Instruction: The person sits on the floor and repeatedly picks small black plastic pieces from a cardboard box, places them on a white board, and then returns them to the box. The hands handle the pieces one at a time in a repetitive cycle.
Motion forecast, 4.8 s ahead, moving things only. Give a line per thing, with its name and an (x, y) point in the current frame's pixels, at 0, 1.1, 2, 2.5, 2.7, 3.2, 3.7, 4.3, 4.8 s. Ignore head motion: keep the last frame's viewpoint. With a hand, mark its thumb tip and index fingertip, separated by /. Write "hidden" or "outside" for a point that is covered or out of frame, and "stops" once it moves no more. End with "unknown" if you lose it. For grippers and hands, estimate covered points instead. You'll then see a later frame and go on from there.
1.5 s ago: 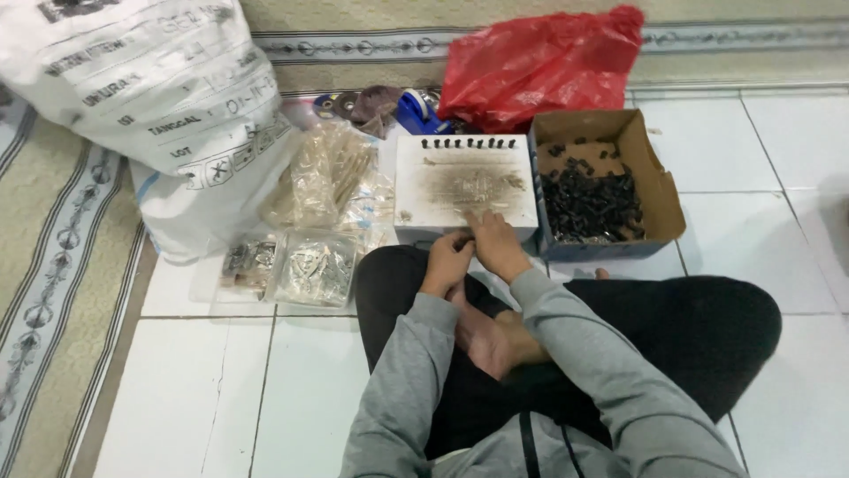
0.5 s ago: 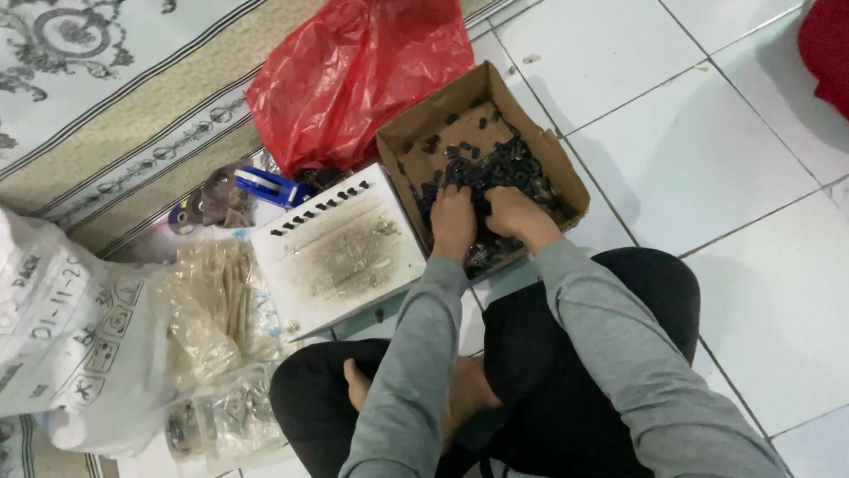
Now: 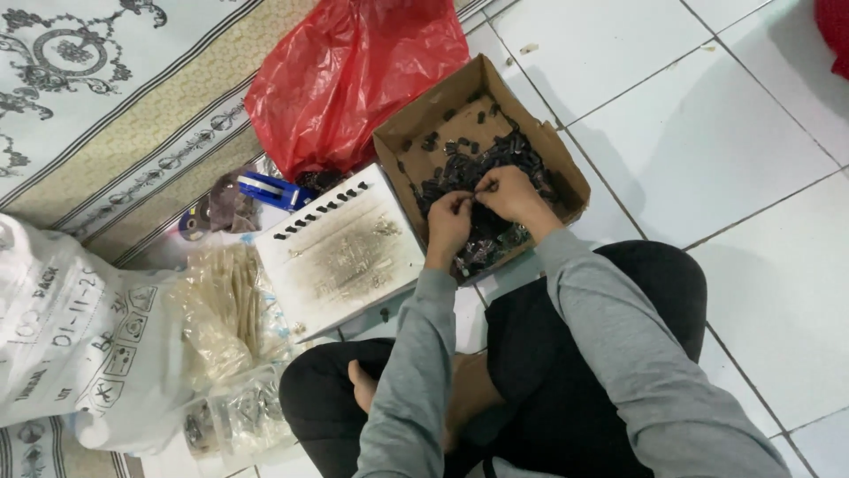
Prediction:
small black plastic piece: (474, 197) (457, 195) (356, 265) (354, 265) (355, 268) (344, 260) (257, 243) (270, 240) (276, 244)
left hand: (466, 199)/(472, 193) (454, 196)/(454, 191) (348, 272)/(350, 264) (347, 272)/(348, 263) (348, 272)/(349, 263) (335, 267)/(335, 257) (263, 283)/(237, 269) (267, 278)/(247, 265) (279, 269)/(249, 265)
right hand: (479, 193)/(479, 187) (477, 181)/(473, 176) (361, 260)/(358, 256) (357, 266)/(354, 263) (357, 270)/(352, 269) (346, 264)/(346, 259) (258, 244)/(251, 241) (271, 243)/(266, 240) (282, 231)/(272, 225)

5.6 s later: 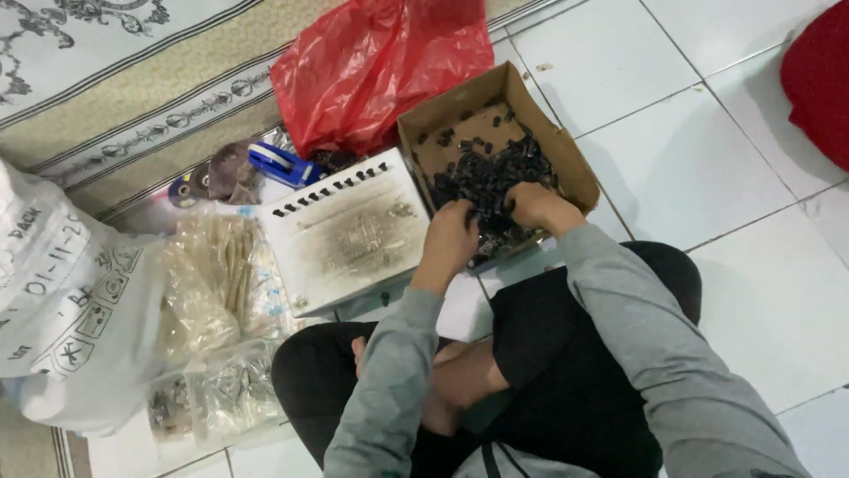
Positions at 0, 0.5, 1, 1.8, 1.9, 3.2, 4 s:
small black plastic piece: hidden hidden hidden hidden (478, 193) (417, 229) (416, 229)
left hand: (474, 220)/(472, 209) (494, 209)/(498, 196) (496, 196)/(495, 196) (495, 198)/(494, 195) (480, 194)/(479, 190) (414, 235)/(412, 225) (409, 234)/(409, 223)
right hand: (512, 211)/(507, 205) (521, 204)/(518, 206) (506, 194)/(505, 192) (509, 183)/(505, 181) (503, 174)/(499, 172) (425, 229)/(418, 222) (430, 225)/(425, 212)

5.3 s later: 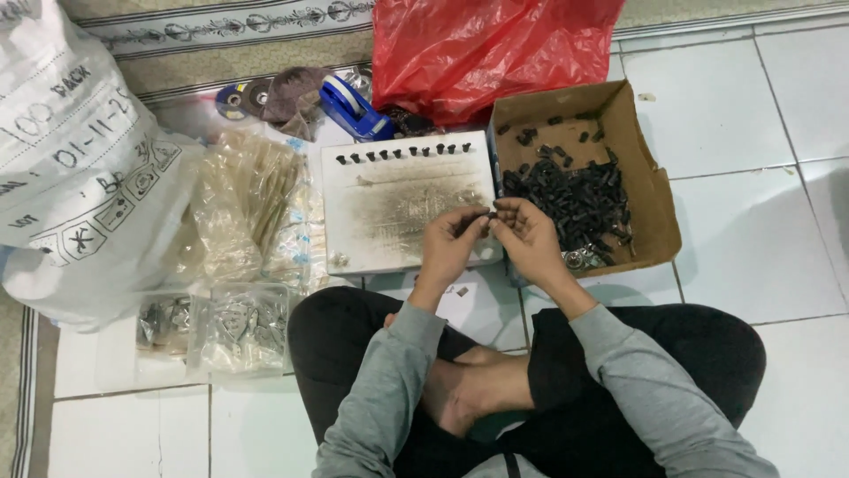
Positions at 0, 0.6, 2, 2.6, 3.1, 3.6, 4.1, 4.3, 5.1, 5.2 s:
small black plastic piece: (491, 214) (472, 169) (479, 167) stops
small black plastic piece: hidden hidden hidden hidden hidden hidden hidden (526, 201) (447, 203) (448, 203)
left hand: (486, 218)/(487, 208) (464, 200)/(458, 171) (563, 238)/(563, 231) (567, 226)/(574, 216) (571, 217)/(573, 214) (577, 223)/(581, 217) (580, 208)/(581, 205) (530, 206)/(531, 199) (440, 204)/(443, 198) (443, 206)/(445, 200)
right hand: (495, 220)/(496, 207) (475, 169)/(474, 163) (594, 246)/(592, 235) (592, 230)/(588, 238) (583, 221)/(582, 215) (579, 220)/(577, 221) (597, 210)/(591, 200) (580, 207)/(576, 195) (456, 200)/(456, 189) (456, 200)/(456, 189)

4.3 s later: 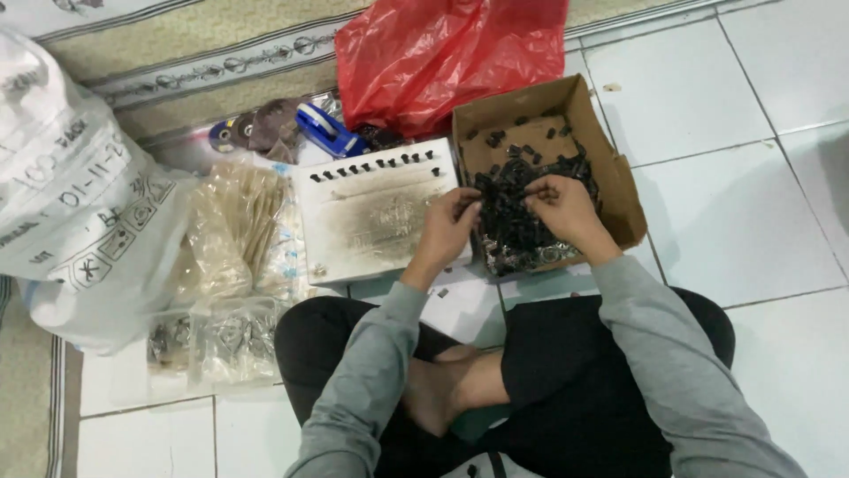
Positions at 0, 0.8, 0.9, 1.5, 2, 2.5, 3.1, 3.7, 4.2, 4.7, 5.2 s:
small black plastic piece: (479, 198) (403, 206) (404, 207) (406, 209) (409, 202) (417, 173) (423, 175) stops
left hand: (478, 202)/(481, 196) (398, 209)/(401, 203) (400, 210)/(403, 204) (405, 214)/(406, 206) (408, 208)/(410, 200) (414, 213)/(402, 177) (420, 217)/(412, 182) (430, 219)/(427, 196) (532, 241)/(537, 229) (549, 230)/(552, 221) (548, 213)/(545, 211)
right hand: (531, 199)/(528, 188) (411, 204)/(411, 193) (412, 203)/(410, 193) (409, 207)/(405, 202) (410, 206)/(407, 197) (419, 172)/(417, 170) (427, 178)/(422, 172) (502, 174)/(506, 165) (565, 236)/(559, 227) (566, 227)/(566, 239) (558, 213)/(555, 210)

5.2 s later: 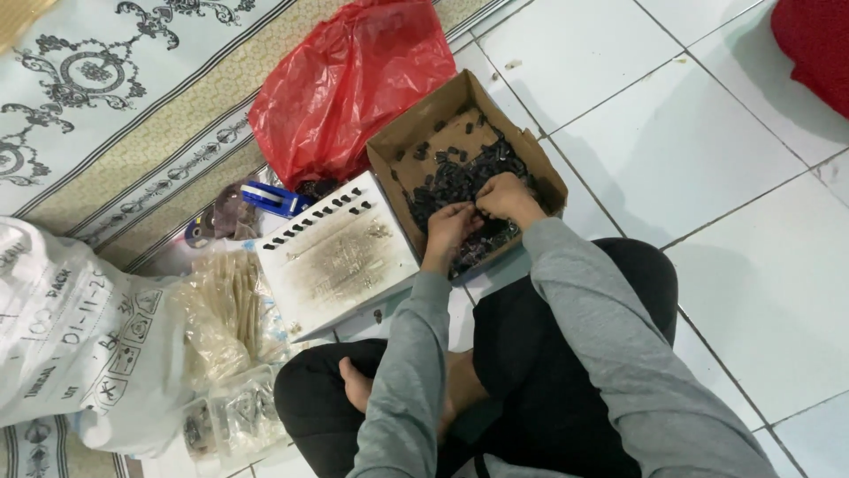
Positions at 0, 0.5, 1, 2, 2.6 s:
small black plastic piece: hidden hidden (436, 204) (353, 262) (360, 263)
left hand: (471, 206)/(472, 204) (472, 221)/(477, 221) (385, 243)/(388, 237) (350, 265)/(350, 257) (359, 267)/(358, 258)
right hand: (478, 204)/(478, 201) (493, 198)/(494, 208) (439, 207)/(436, 196) (360, 261)/(356, 251) (367, 263)/(361, 253)

